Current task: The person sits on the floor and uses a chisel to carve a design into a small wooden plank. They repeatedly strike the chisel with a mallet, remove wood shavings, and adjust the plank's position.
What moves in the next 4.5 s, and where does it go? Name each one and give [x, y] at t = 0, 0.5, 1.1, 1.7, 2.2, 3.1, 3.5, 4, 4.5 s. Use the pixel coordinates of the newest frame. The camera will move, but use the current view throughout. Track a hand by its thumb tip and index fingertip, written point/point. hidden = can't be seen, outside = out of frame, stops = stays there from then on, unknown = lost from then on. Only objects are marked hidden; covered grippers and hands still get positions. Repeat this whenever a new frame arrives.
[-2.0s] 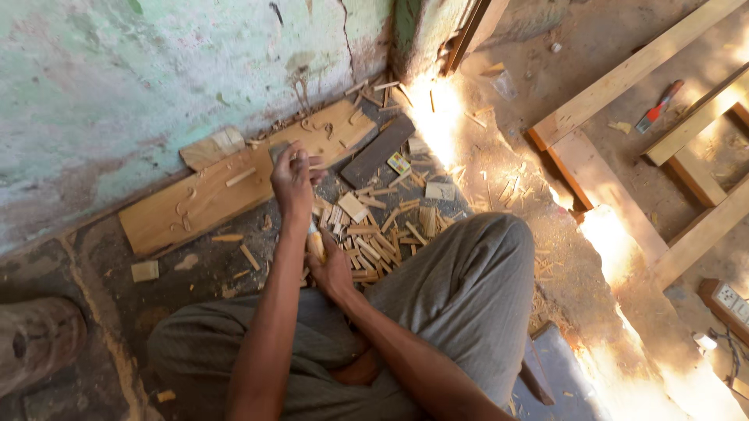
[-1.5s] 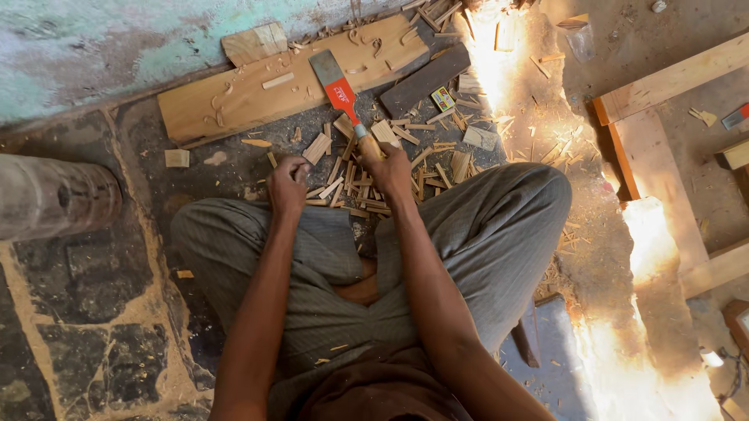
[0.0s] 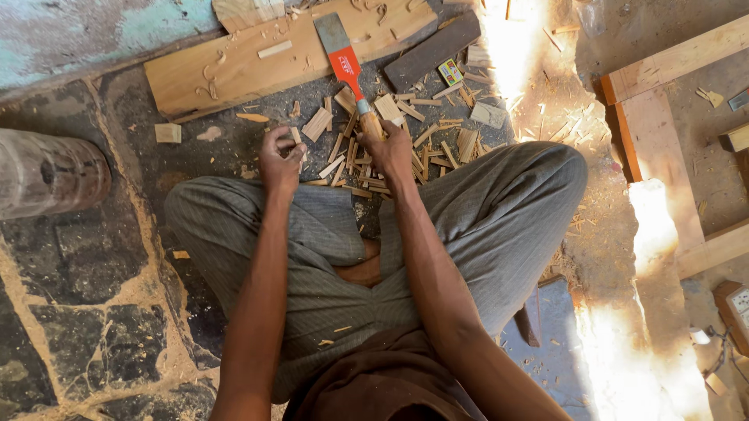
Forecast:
wide red chisel with wooden handle: [355, 85] [357, 83] [355, 84] [357, 85] [364, 90] [338, 95] [380, 79] [354, 89] [337, 117]
short flat wooden stick: [295, 137] [299, 158] stops
thin wooden peg: hidden hidden hidden [314, 136] [272, 61] [304, 42] [301, 33] [301, 42] [296, 40]
left hand: [302, 147]/[288, 129] [354, 193]/[355, 187] [359, 178]/[361, 174] [313, 134]/[320, 129] [275, 64]/[272, 48] [314, 66]/[273, 38] [315, 63]/[312, 42] [314, 63]/[292, 32] [304, 71]/[257, 30]
right hand: [361, 138]/[375, 123] [366, 133]/[378, 123] [364, 134]/[379, 122] [365, 135]/[378, 125] [368, 140]/[381, 128] [358, 159]/[368, 129] [386, 144]/[406, 119] [369, 154]/[383, 127] [359, 169]/[371, 151]

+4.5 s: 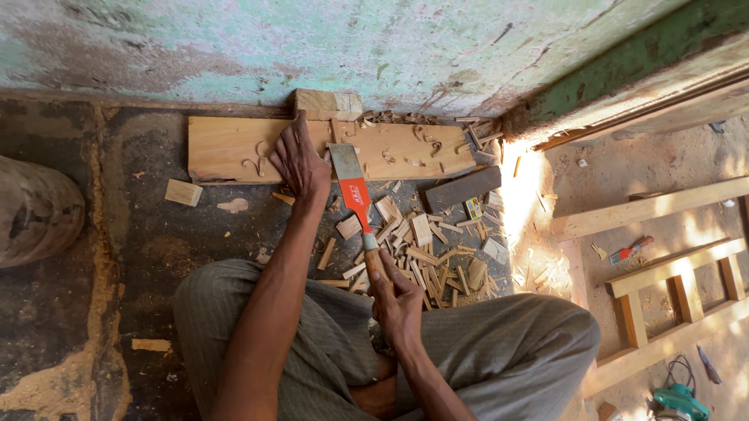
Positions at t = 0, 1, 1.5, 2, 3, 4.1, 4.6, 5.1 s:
wide red chisel with wooden handle: [362, 215] [361, 216] [361, 214] [348, 189] [369, 208] [363, 205] [358, 190] [360, 211]
left hand: [325, 155]/[299, 110] [319, 157]/[298, 115] [314, 156]/[294, 112] [315, 153]/[288, 109] [332, 154]/[323, 128] [334, 147]/[302, 109] [330, 152]/[294, 110] [321, 154]/[292, 110]
right hand: [375, 274]/[383, 254] [369, 262]/[378, 243] [371, 263]/[378, 246] [360, 234]/[364, 213] [366, 270]/[380, 236] [372, 257]/[376, 239] [366, 238]/[372, 221] [369, 255]/[372, 238]

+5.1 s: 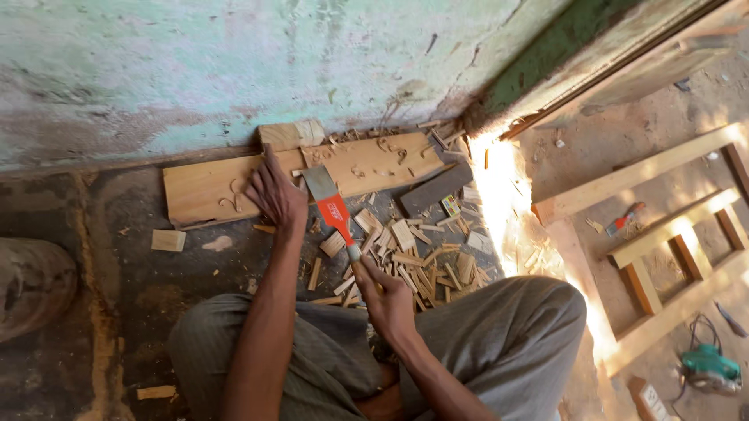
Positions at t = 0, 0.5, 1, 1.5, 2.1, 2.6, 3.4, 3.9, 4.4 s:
wide red chisel with wooden handle: [343, 228] [331, 208] [374, 213] [362, 209] [345, 230] [337, 214] [330, 203] [366, 211] [347, 206]
left hand: [300, 181]/[264, 145] [289, 185]/[263, 146] [307, 177]/[306, 153] [308, 178]/[302, 159] [303, 179]/[271, 144] [301, 175]/[266, 142] [299, 179]/[265, 143] [309, 177]/[307, 160] [305, 177]/[285, 149]
right hand: [358, 269]/[360, 252] [346, 261]/[349, 244] [372, 267]/[387, 238] [374, 266]/[381, 243] [365, 282]/[368, 263] [357, 265]/[359, 248] [352, 246]/[354, 227] [371, 263]/[384, 239] [363, 266]/[371, 241]

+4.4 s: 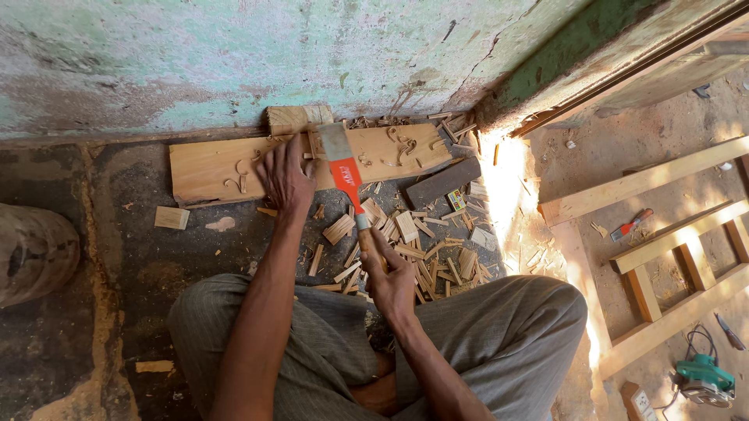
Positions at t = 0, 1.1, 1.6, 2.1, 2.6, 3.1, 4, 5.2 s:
wide red chisel with wooden handle: [352, 194] [341, 209] [345, 208] [340, 200] [370, 206] [361, 209] [347, 210] [345, 206]
left hand: [312, 162]/[293, 133] [305, 168]/[267, 129] [313, 164]/[266, 127] [303, 171]/[267, 128] [314, 163]/[316, 146] [314, 165]/[311, 149] [313, 164]/[277, 128] [309, 172]/[276, 130]
right hand: [365, 256]/[375, 231] [357, 266]/[358, 251] [355, 254]/[363, 234] [349, 252]/[353, 231] [365, 269]/[386, 233] [360, 273]/[375, 241] [364, 264]/[363, 247] [363, 259]/[366, 239]

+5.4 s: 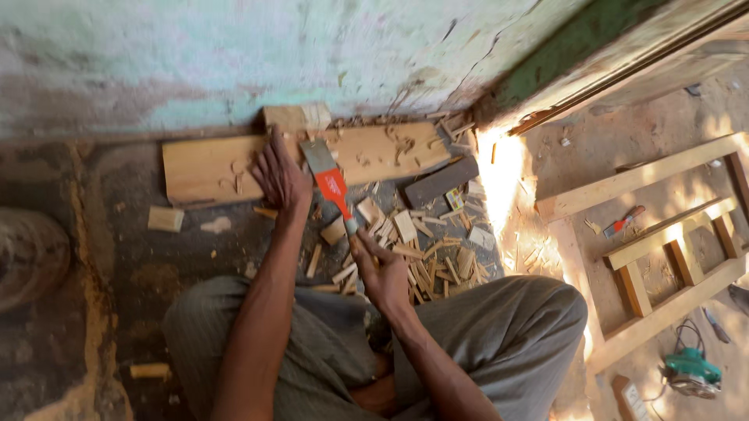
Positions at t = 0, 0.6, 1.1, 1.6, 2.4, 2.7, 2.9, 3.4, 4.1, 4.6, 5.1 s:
wide red chisel with wooden handle: [341, 202] [343, 211] [334, 192] [379, 187] [363, 216] [354, 219] [349, 218] [362, 206] [348, 213] [341, 206] [336, 191]
left hand: [304, 163]/[269, 125] [302, 169]/[269, 125] [305, 167]/[271, 128] [315, 160]/[279, 123] [310, 165]/[304, 147] [311, 164]/[294, 142] [311, 164]/[293, 138] [314, 164]/[273, 131] [313, 160]/[278, 124] [300, 156]/[268, 118] [299, 157]/[269, 122]
right hand: [358, 256]/[360, 238] [354, 246]/[354, 231] [349, 245]/[353, 228] [370, 252]/[389, 217] [357, 280]/[376, 243] [351, 286]/[369, 248] [346, 284]/[364, 247] [367, 270]/[379, 242] [367, 269]/[370, 248] [357, 260]/[360, 242] [350, 249]/[354, 226]

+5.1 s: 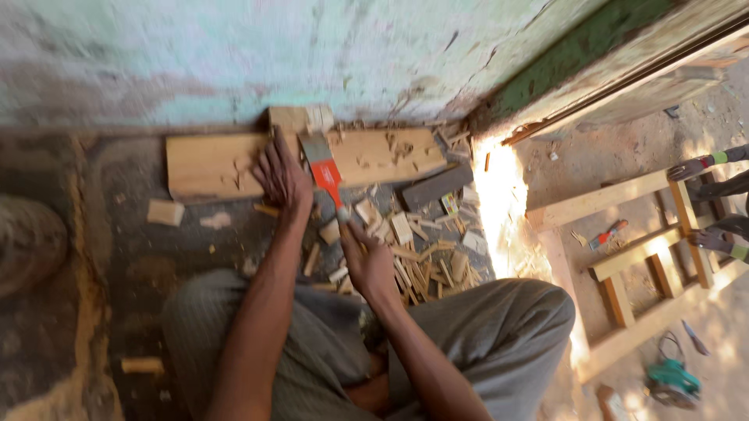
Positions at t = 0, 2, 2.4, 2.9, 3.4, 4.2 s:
wide red chisel with wooden handle: [334, 193] [318, 201] [310, 199] [314, 198] [316, 196] [349, 195]
right hand: [346, 250]/[351, 228] [301, 253]/[322, 231] [293, 249]/[311, 229] [295, 247]/[312, 230] [296, 243]/[318, 223] [348, 245]/[359, 235]

